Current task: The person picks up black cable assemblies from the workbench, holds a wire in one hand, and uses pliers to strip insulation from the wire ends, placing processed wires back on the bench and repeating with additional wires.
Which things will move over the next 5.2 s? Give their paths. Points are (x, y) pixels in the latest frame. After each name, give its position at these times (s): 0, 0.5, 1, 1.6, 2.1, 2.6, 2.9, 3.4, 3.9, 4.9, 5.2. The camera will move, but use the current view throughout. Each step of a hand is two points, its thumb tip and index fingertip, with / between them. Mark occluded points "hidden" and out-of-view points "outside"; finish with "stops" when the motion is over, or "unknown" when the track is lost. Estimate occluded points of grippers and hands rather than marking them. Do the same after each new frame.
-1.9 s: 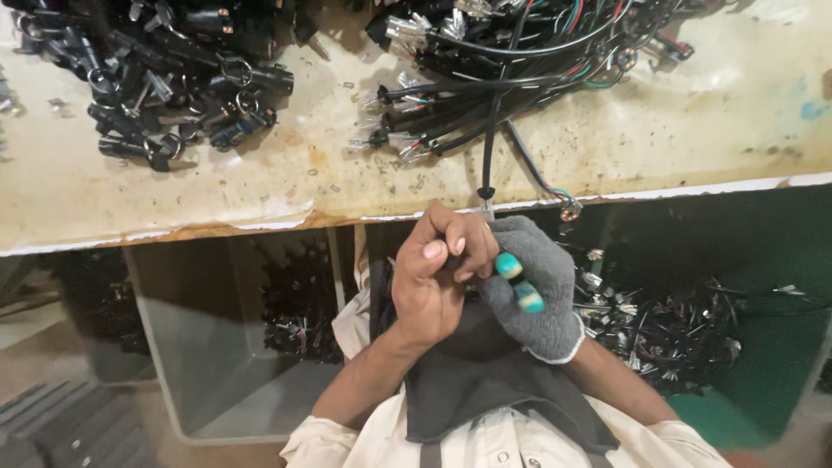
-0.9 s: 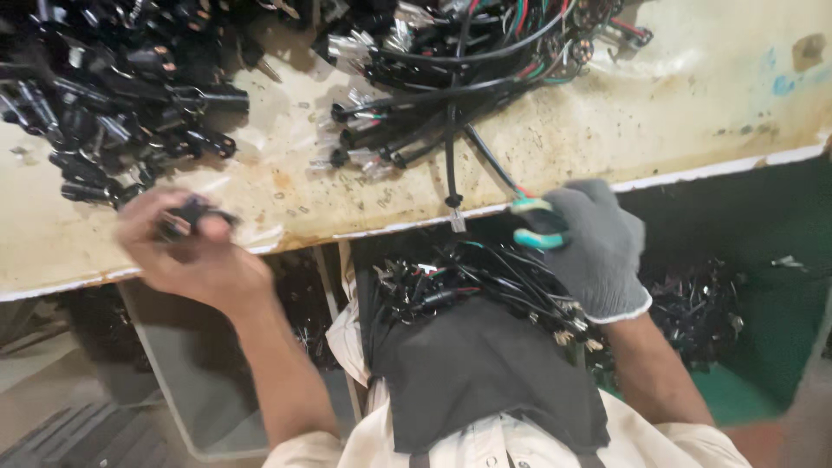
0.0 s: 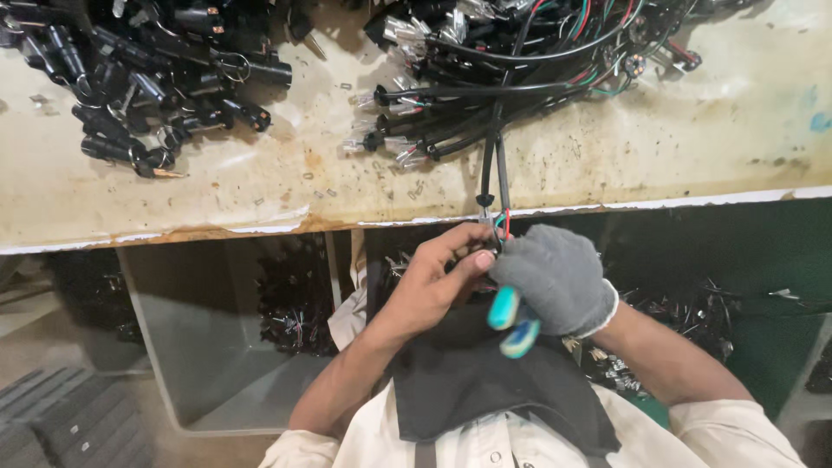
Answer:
teal-handled pliers: (512, 319) (512, 305) (751, 231) (552, 113) (559, 11) outside (550, 164) (548, 180) (576, 171) (766, 283) (655, 174)
black cable assembly: (502, 175) (505, 175) (501, 177) (525, 254) (500, 277) hidden hidden hidden hidden hidden hidden
black cable assembly: hidden hidden hidden hidden hidden hidden (457, 138) (466, 153) (469, 142) (444, 186) (467, 202)
black key switch barrel: (473, 254) (480, 254) (483, 253) (501, 294) (427, 278) hidden hidden hidden hidden hidden hidden
black key switch barrel: hidden hidden hidden hidden hidden hidden (321, 57) (441, 264) (455, 272) (473, 279) (506, 287)
left hand: (485, 255)/(497, 238) (496, 256)/(502, 243) (484, 260)/(498, 240) (520, 318)/(538, 255) (450, 309)/(448, 277) outside (348, 98)/(312, 56) (457, 260)/(462, 263) (479, 270)/(475, 271) (485, 287)/(490, 260) (522, 310)/(508, 238)
right hand: (497, 274)/(498, 264) (504, 274)/(501, 263) (628, 244)/(625, 244) (553, 116)/(537, 118) (581, 14)/outside (588, 12)/outside (544, 160)/(554, 131) (548, 184)/(558, 158) (566, 178)/(581, 138) (613, 289)/(604, 272) (592, 208)/(589, 206)

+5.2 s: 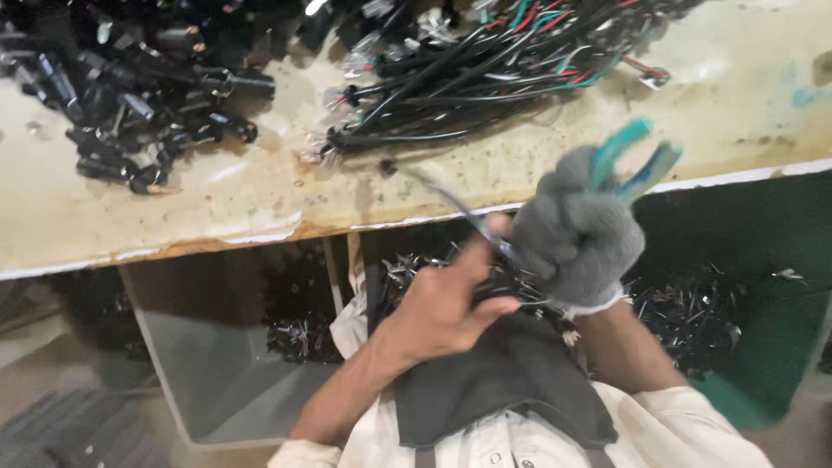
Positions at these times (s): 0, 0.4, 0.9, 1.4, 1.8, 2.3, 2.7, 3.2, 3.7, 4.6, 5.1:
teal-handled pliers: (627, 166) (501, 192) (527, 198) (600, 175) (657, 237) (597, 158) (562, 124) (536, 172) (520, 145) (514, 151) (510, 155)
black cable assembly: hidden (435, 165) (459, 160) (440, 154) (393, 205) (406, 207) (501, 259) hidden hidden hidden hidden
black cable assembly: hidden hidden hidden hidden hidden hidden hidden (458, 132) (452, 111) (404, 177) (473, 180)
black key switch barrel: hidden hidden (383, 189) (462, 262) (457, 259) (472, 299) hidden hidden hidden hidden hidden
black key switch barrel: hidden hidden hidden (244, 84) (244, 84) (244, 84) (244, 84) (240, 73) (443, 245) (452, 243) hidden
left hand: (508, 306)/(491, 236) (376, 147)/(378, 122) (415, 208)/(375, 176) (471, 274)/(487, 238) (475, 268)/(479, 246) (492, 315)/(465, 224) (454, 290)/(458, 236) (247, 134)/(253, 95) (460, 246)/(465, 240) (469, 246)/(470, 227) (462, 284)/(469, 218)
right hand: (569, 202)/(567, 201) (524, 198)/(508, 166) (539, 178)/(541, 156) (538, 179)/(553, 181) (527, 250)/(527, 248) (576, 200)/(572, 187) (593, 104)/(571, 74) (539, 181)/(546, 147) (522, 110)/(529, 80) (438, 134)/(440, 119) (511, 154)/(506, 134)

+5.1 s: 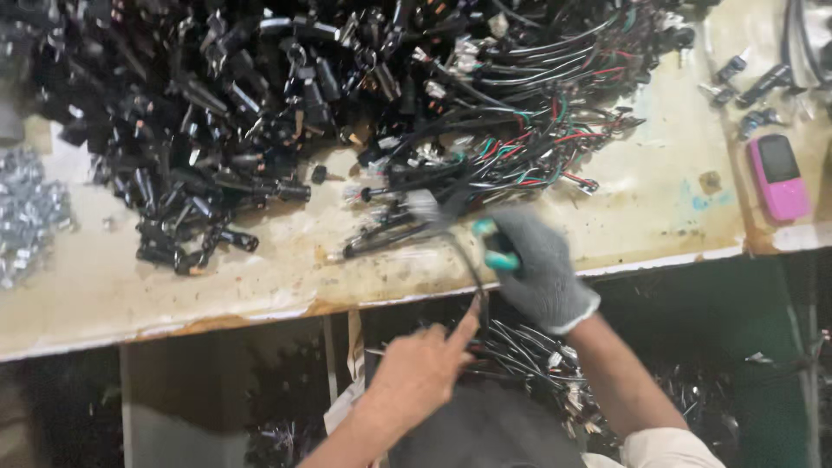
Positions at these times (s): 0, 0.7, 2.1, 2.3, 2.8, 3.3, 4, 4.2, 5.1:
teal-handled pliers: (495, 244) (458, 165) (526, 216) (521, 342) (614, 308) (520, 187) (529, 289) (506, 288) (522, 309)
black cable assembly: (468, 266) (493, 425) (508, 416) (508, 416) (508, 416) (508, 416) hidden hidden hidden
black cable assembly: hidden (450, 232) (447, 221) (415, 249) (392, 311) (505, 334) hidden hidden hidden
black cable assembly: hidden hidden hidden hidden hidden hidden (478, 221) (478, 227) (469, 245)
black key switch barrel: hidden hidden (456, 317) (451, 316) (448, 348) hidden hidden hidden hidden
black key switch barrel: hidden hidden (307, 225) (307, 225) (307, 225) (307, 225) (443, 296) (443, 312) (461, 316)
left hand: (464, 362)/(467, 300) (430, 410)/(444, 393) (455, 327)/(468, 302) (459, 325)/(466, 304) (472, 353)/(474, 326) (375, 298)/(381, 256) (465, 326)/(451, 294) (454, 331)/(453, 305) (470, 318)/(474, 306)
right hand: (496, 244)/(491, 229) (442, 160)/(444, 122) (512, 226)/(525, 215) (500, 317)/(493, 306) (551, 320)/(554, 333) (541, 191)/(527, 173) (529, 263)/(530, 246) (506, 293)/(513, 263) (499, 297)/(501, 290)

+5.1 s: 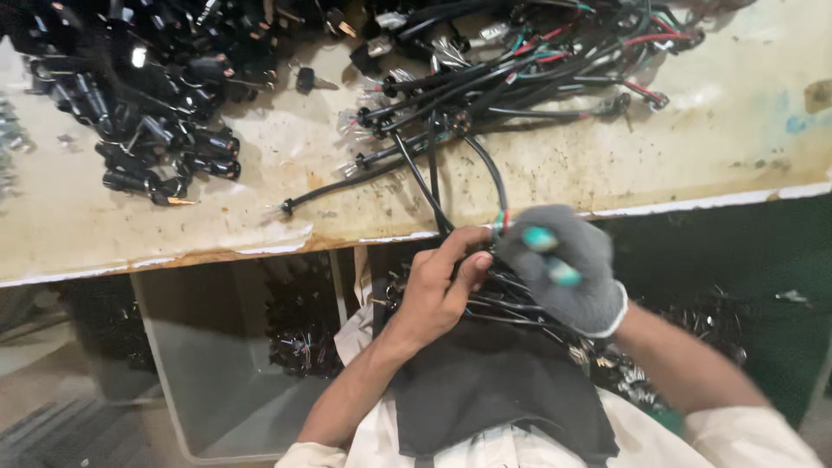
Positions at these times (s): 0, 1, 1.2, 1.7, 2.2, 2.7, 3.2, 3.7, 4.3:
teal-handled pliers: (549, 255) (659, 207) (616, 166) (464, 214) (435, 228) (518, 203) (510, 225) (540, 176) (537, 269)
black cable assembly: (491, 172) (493, 180) (484, 154) (520, 313) hidden hidden hidden hidden hidden
black cable assembly: (434, 175) (434, 175) (434, 175) (434, 175) (407, 148) (451, 147) (452, 159) (458, 132) (422, 173)
black key switch barrel: (474, 254) (474, 257) (473, 244) (457, 307) hidden hidden hidden hidden hidden
black key switch barrel: hidden hidden hidden hidden hidden (302, 170) (261, 208) (434, 263) (444, 269)
left hand: (484, 256)/(490, 241) (492, 260)/(495, 247) (488, 235)/(509, 190) (459, 324)/(469, 301) (208, 170)/(182, 137) (330, 190)/(331, 168) (223, 217)/(247, 189) (431, 283)/(440, 250) (462, 274)/(460, 251)
right hand: (522, 240)/(525, 230) (574, 213)/(583, 221) (548, 161)/(552, 177) (472, 209)/(469, 160) (450, 232)/(456, 211) (541, 213)/(536, 181) (508, 221)/(515, 194) (516, 190)/(524, 144) (484, 273)/(490, 266)

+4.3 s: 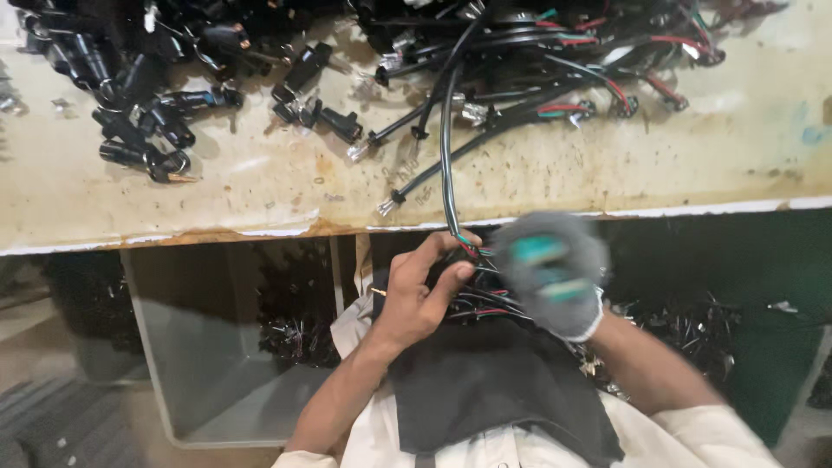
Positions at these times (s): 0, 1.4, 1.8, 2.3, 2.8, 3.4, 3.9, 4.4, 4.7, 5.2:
teal-handled pliers: (549, 266) (548, 168) (568, 281) (604, 257) (716, 235) (720, 257) (618, 205) outside (533, 215) (606, 178)
black cable assembly: (465, 149) (463, 180) (572, 174) (543, 166) (550, 196) (542, 206) (526, 188) (531, 306) hidden hidden
black cable assembly: hidden hidden hidden hidden hidden hidden hidden (413, 44) (455, 147) (475, 129)
black key switch barrel: (339, 124) (299, 136) (455, 256) (463, 257) (486, 299) (478, 306) (492, 299) hidden hidden hidden
black key switch barrel: (308, 68) (308, 68) (308, 68) (308, 68) (308, 68) (308, 68) (308, 68) (308, 68) (308, 68) (425, 238)
left hand: (470, 268)/(469, 246) (336, 162)/(306, 128) (457, 276)/(469, 236) (477, 272)/(476, 235) (501, 322)/(510, 282) (495, 328)/(508, 289) (520, 317)/(518, 286) (454, 333)/(478, 311) (351, 126)/(336, 95) (442, 254)/(433, 215)
right hand: (494, 268)/(501, 261) (536, 175)/(547, 131) (503, 270)/(500, 242) (499, 255)/(516, 258) (629, 246)/(629, 255) (638, 276)/(637, 276) (593, 245)/(587, 226) (545, 9)/outside (545, 208)/(547, 197) (540, 192)/(548, 189)

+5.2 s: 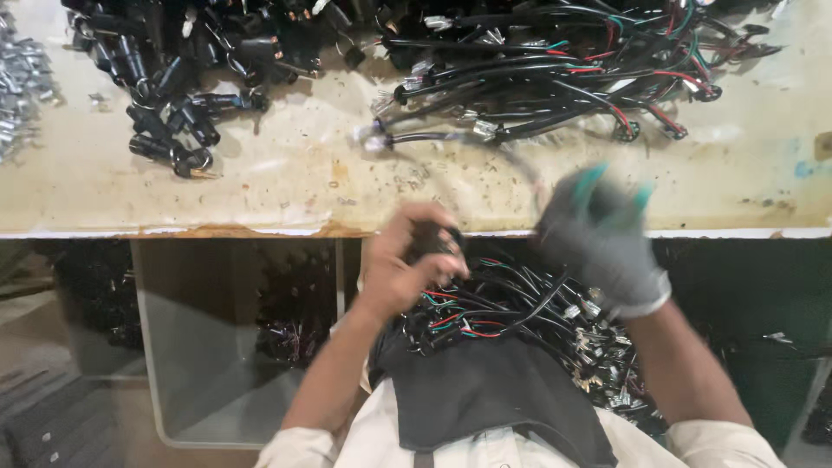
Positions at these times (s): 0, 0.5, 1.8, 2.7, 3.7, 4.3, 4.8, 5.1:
teal-handled pliers: (611, 195) (555, 239) (567, 61) (556, 185) (657, 250) (680, 187) (579, 166) (639, 159)
black cable assembly: (487, 143) (440, 185) (516, 279) hidden hidden hidden hidden hidden
black cable assembly: hidden hidden hidden (505, 115) (423, 192) (439, 213) hidden hidden
black cable assembly: hidden hidden hidden hidden hidden hidden (555, 109) (592, 140)
black key switch barrel: (435, 243) (478, 280) hidden hidden hidden hidden hidden hidden
black key switch barrel: hidden hidden hidden (431, 245) (467, 291) (497, 297) hidden hidden
black key switch barrel: hidden hidden hidden hidden hidden hidden (275, 62) (382, 199)
left hand: (450, 260)/(443, 222) (490, 291)/(486, 255) (437, 310)/(454, 281) (441, 245)/(453, 243) (479, 296)/(484, 276) (512, 318)/(510, 247) (302, 74)/(265, 51) (400, 207)/(387, 177)
right hand: (547, 206)/(555, 203) (503, 265)/(511, 253) (568, 76)/(588, 56) (545, 186)/(559, 165) (599, 250)/(594, 255) (614, 207)/(611, 195) (579, 177)/(605, 155) (590, 176)/(590, 141)

